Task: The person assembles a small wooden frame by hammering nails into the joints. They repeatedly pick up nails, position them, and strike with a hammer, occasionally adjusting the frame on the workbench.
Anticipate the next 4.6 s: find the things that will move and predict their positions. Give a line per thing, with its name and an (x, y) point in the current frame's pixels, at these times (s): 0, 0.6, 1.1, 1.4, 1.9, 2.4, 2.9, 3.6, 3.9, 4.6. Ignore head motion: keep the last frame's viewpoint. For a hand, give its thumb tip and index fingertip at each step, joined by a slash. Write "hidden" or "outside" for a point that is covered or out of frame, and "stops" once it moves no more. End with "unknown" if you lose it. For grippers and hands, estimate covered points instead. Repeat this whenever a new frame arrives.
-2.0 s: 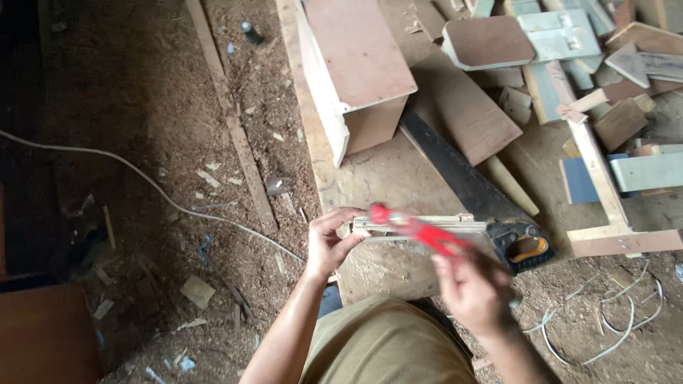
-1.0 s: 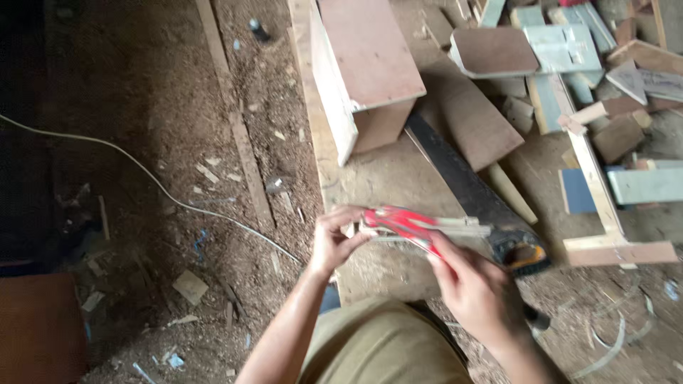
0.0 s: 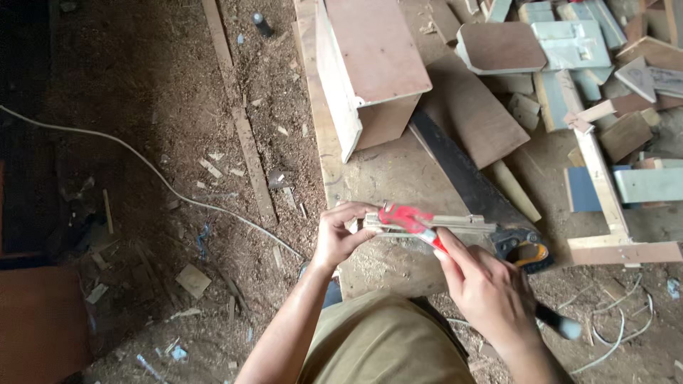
red claw hammer: (432, 239) (462, 223) (456, 229) (461, 236) (443, 234) (461, 207) stops
small wooden frame: (425, 227) (410, 219) (392, 237) (388, 240) (385, 246) (395, 206) stops
left hand: (380, 233)/(377, 215) (371, 222)/(367, 199) (341, 206)/(343, 199) (344, 220)/(336, 217) (335, 237)/(321, 222) (418, 277)/(423, 270) (576, 239)/(588, 230) (611, 158)/(615, 140) (594, 158)/(598, 137) (586, 155)/(589, 134)
right hand: (447, 261)/(446, 233) (463, 241)/(471, 220) (452, 244)/(451, 234) (453, 249)/(461, 236) (445, 248)/(445, 225) (448, 268)/(452, 253) (599, 245)/(605, 234) (605, 144)/(605, 138) (585, 134)/(581, 132) (572, 137)/(565, 144)

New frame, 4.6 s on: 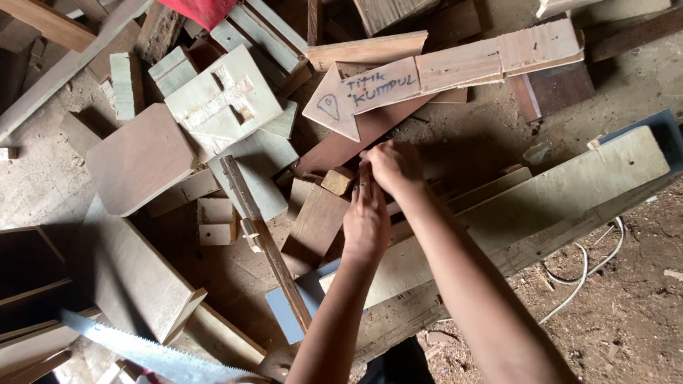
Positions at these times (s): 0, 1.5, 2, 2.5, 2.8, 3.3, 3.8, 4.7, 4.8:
small nail: hidden hidden (308, 318) outside outside outside hidden hidden hidden
left hand: (372, 199)/(366, 168) (368, 227)/(370, 210) (310, 316)/(314, 311) outside outside outside outside outside outside
right hand: (369, 156)/(370, 164) (375, 178)/(380, 179) (307, 320)/(311, 315) outside outside/(244, 375) outside outside outside outside

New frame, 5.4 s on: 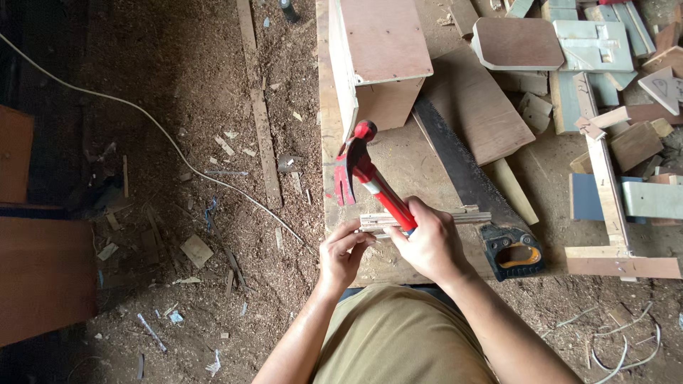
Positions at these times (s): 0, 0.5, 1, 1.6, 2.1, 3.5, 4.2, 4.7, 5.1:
red claw hammer: (380, 192) (379, 189) (376, 192) (375, 189) (377, 190) (377, 190) (376, 187) (395, 195) (442, 204)
left hand: (370, 239)/(369, 237) (367, 236)/(368, 234) (369, 239)/(367, 234) (347, 228)/(366, 223) (363, 215)/(366, 207) (368, 221)/(366, 215) stops
right hand: (388, 225)/(398, 215) (389, 223)/(401, 212) (389, 224)/(398, 211) (391, 226)/(401, 211) (392, 225)/(400, 212) (390, 226)/(402, 213) (389, 226)/(401, 213) (394, 226)/(408, 220) (442, 235)/(441, 226)

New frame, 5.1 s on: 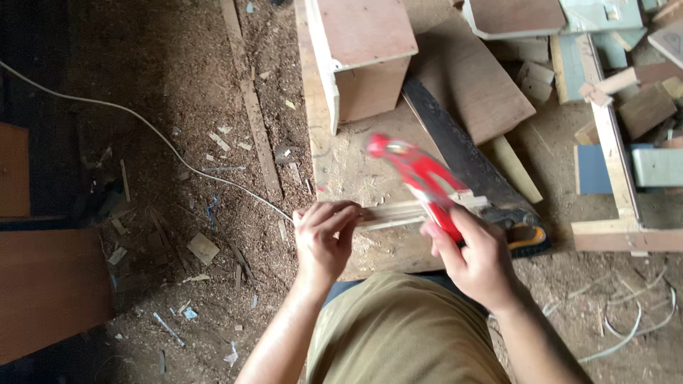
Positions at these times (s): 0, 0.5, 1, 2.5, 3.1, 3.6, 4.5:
red claw hammer: (429, 196) (426, 209) (376, 207) (375, 211) (403, 199) stops
small wooden frame: (411, 212) (414, 214) (411, 196) (414, 198) (410, 203) stops
small nail: hidden (358, 214) hidden hidden hidden (356, 191) (356, 196)
left hand: (357, 212)/(357, 209) (355, 214)/(355, 210) (347, 196)/(346, 190) (351, 201)/(350, 194) (354, 199)/(354, 190) (350, 196)/(349, 188) (355, 204)/(353, 194)
right hand: (433, 229)/(431, 219) (432, 236)/(433, 218) (357, 224)/(370, 202) (355, 220)/(365, 205) (416, 219)/(412, 189) (421, 227)/(420, 185) (423, 230)/(424, 193)

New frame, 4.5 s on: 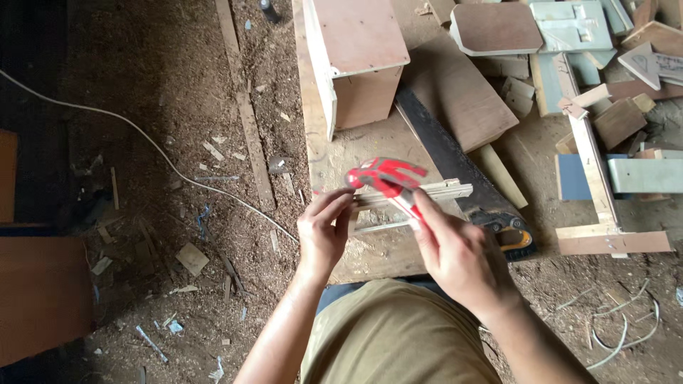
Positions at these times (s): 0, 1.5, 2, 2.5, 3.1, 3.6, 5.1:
red claw hammer: (403, 197) (373, 145) (374, 141) (372, 146) (403, 149) (406, 153) (420, 162)
small wooden frame: (403, 205) (402, 173) (403, 170) (402, 169) (393, 175) (387, 174) (400, 169)
left hand: (354, 203)/(352, 194) (355, 184)/(352, 165) (354, 184)/(351, 165) (359, 180)/(354, 163) (363, 180)/(355, 165) (359, 177)/(351, 160) (359, 174)/(352, 158)
right hand: (418, 225)/(419, 190) (371, 176)/(383, 161) (368, 173)/(378, 155) (368, 173)/(381, 160) (409, 162)/(406, 151) (394, 157)/(368, 120) (417, 174)/(424, 146)

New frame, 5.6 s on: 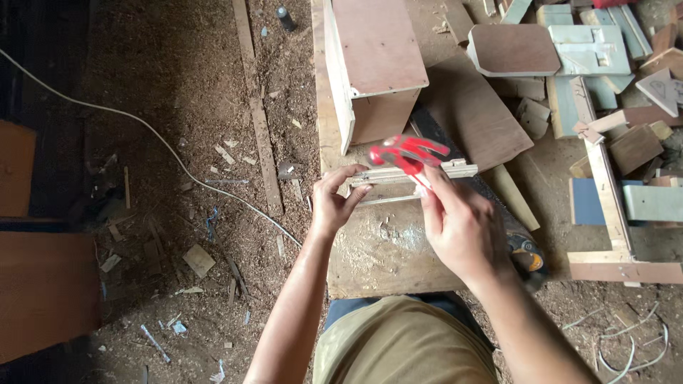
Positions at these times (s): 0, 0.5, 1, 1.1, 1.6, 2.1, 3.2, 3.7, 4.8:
red claw hammer: (418, 173) (442, 152) (423, 182) (406, 186) (413, 173) (416, 198) (406, 189) (443, 186) (409, 175)
right hand: (430, 193)/(430, 170) (442, 174)/(448, 152) (420, 197)/(421, 190) (407, 200)/(406, 191) (414, 190)/(413, 183) (412, 206)/(413, 202) (415, 201)/(414, 191) (435, 192)/(449, 168) (394, 187)/(407, 166)

